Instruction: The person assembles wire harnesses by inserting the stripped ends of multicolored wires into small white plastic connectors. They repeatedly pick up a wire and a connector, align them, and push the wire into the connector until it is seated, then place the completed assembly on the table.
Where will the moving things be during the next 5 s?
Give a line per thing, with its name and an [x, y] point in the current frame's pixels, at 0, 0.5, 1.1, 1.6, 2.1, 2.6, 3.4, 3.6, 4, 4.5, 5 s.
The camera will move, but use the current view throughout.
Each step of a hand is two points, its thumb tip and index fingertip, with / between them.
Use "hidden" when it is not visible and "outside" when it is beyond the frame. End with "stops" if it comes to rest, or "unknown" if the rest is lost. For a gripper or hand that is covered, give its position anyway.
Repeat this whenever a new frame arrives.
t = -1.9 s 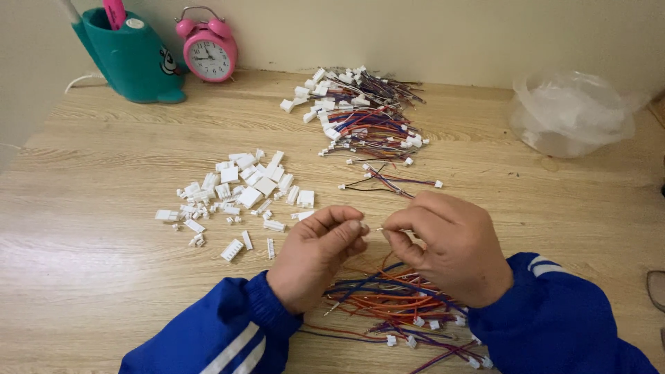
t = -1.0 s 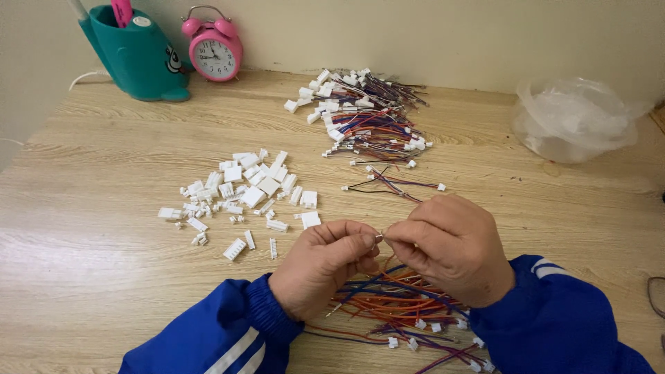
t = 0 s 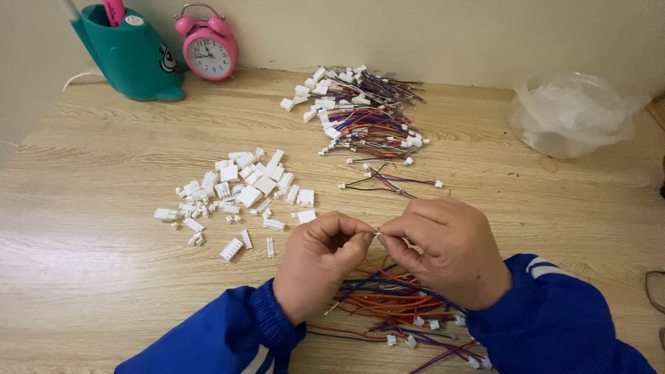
white and purple wire pair: [380, 233] [378, 228] [380, 230] [407, 238] [404, 240] [414, 238] [411, 241] [411, 243] [408, 247] [408, 236] [393, 172]
small white plastic connector: [374, 234] [373, 228] hidden hidden hidden [364, 227] [368, 234] [369, 236] [373, 238] [367, 228] [365, 167]
left hand: [369, 236]/[371, 236] [367, 230]/[373, 231] [368, 232]/[367, 237] [370, 237]/[369, 242] [366, 235]/[369, 239] [355, 231]/[363, 219] [362, 237]/[365, 218] [363, 240]/[366, 218] [369, 243]/[369, 220] [362, 232]/[361, 212] [337, 214]/[337, 193]
right hand: [383, 229]/[386, 237] [385, 225]/[388, 234] [384, 226]/[386, 234] [383, 234]/[385, 240] [382, 232]/[385, 237] [389, 234]/[395, 242] [386, 239]/[391, 244] [388, 237]/[393, 245] [384, 241]/[394, 249] [384, 237]/[386, 235] [400, 170]/[399, 160]

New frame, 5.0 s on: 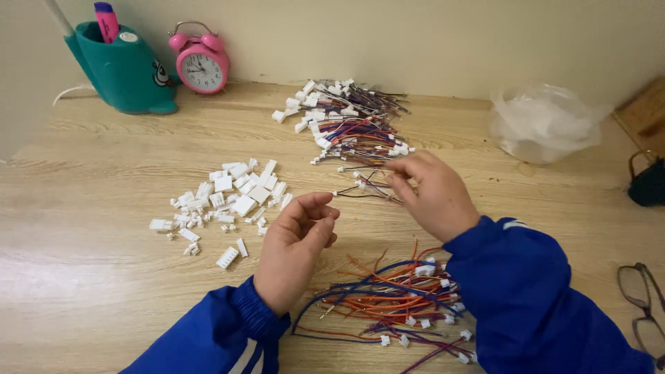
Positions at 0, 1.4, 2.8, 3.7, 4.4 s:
white and purple wire pair: [382, 179] [388, 201] stops
red and blue wire pair: hidden [437, 252] [440, 238] [380, 246] [392, 247]
left hand: [331, 220]/[331, 200] [379, 284]/[383, 276] [396, 277]/[397, 243] [372, 253]/[378, 250] [361, 255]/[365, 260]
right hand: [389, 176]/[388, 167] [461, 254]/[453, 249] [461, 231]/[464, 218] [390, 251]/[386, 234] [420, 248]/[418, 231]

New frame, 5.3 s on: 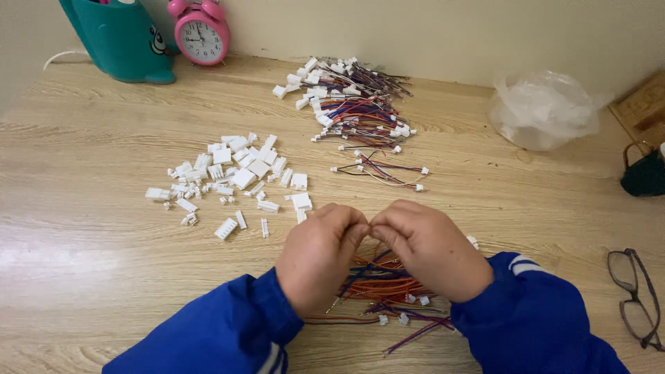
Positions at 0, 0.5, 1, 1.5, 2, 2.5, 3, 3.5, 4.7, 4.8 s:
left hand: [365, 227]/[362, 233] [366, 218]/[365, 209] [377, 237]/[371, 213] [372, 231]/[369, 230] [258, 188]/[261, 187] [267, 197]/[261, 195] [262, 193]/[261, 191] [264, 192]/[261, 201] [353, 224]/[359, 214] [352, 225]/[360, 215]
right hand: [373, 231]/[373, 233] [383, 215]/[378, 225] [387, 226]/[379, 224] [381, 236]/[378, 238] [390, 220]/[384, 223] [388, 220]/[383, 225] [389, 221]/[384, 225] [385, 223]/[382, 226] [389, 224]/[389, 232] [389, 226]/[388, 231]

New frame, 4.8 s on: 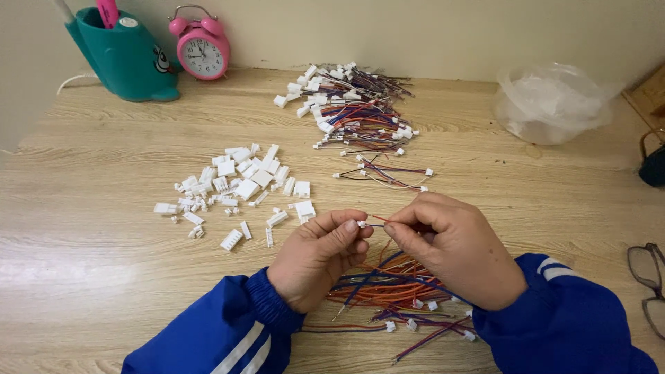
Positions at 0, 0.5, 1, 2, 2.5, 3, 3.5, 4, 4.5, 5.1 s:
red and blue wire pair: [380, 222] [381, 224] [381, 224] [385, 224] [394, 228] [395, 229] [399, 227] stops

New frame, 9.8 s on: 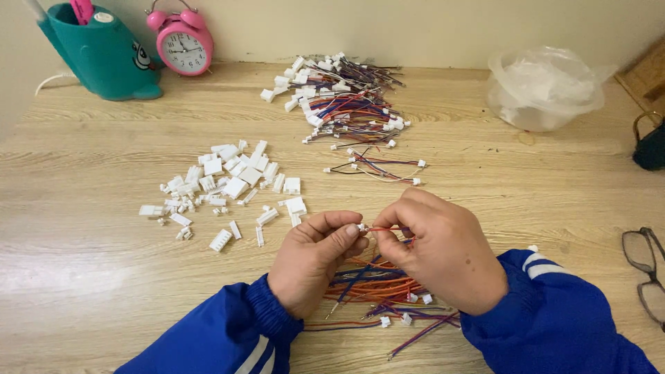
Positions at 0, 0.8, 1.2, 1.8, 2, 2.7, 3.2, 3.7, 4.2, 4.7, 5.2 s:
red and blue wire pair: [387, 230] [383, 223] [396, 206] [393, 204] [391, 204] [387, 205] [384, 202] [385, 206] stops
small white plastic connector: [362, 228] [360, 222] [369, 204] [361, 206] [369, 205] stops
left hand: [354, 232]/[356, 219] [351, 228]/[351, 216] [363, 203]/[367, 196] [356, 207]/[361, 198] [365, 207]/[369, 202] [362, 206]/[367, 207] [362, 207]/[366, 203] [365, 208]/[369, 206] stops
right hand: [381, 231]/[384, 232] [374, 226]/[373, 227] [380, 209]/[384, 208] [376, 205]/[379, 206] [378, 205]/[380, 206] [375, 208]/[377, 207] [377, 205]/[377, 203] [380, 207]/[378, 205] stops

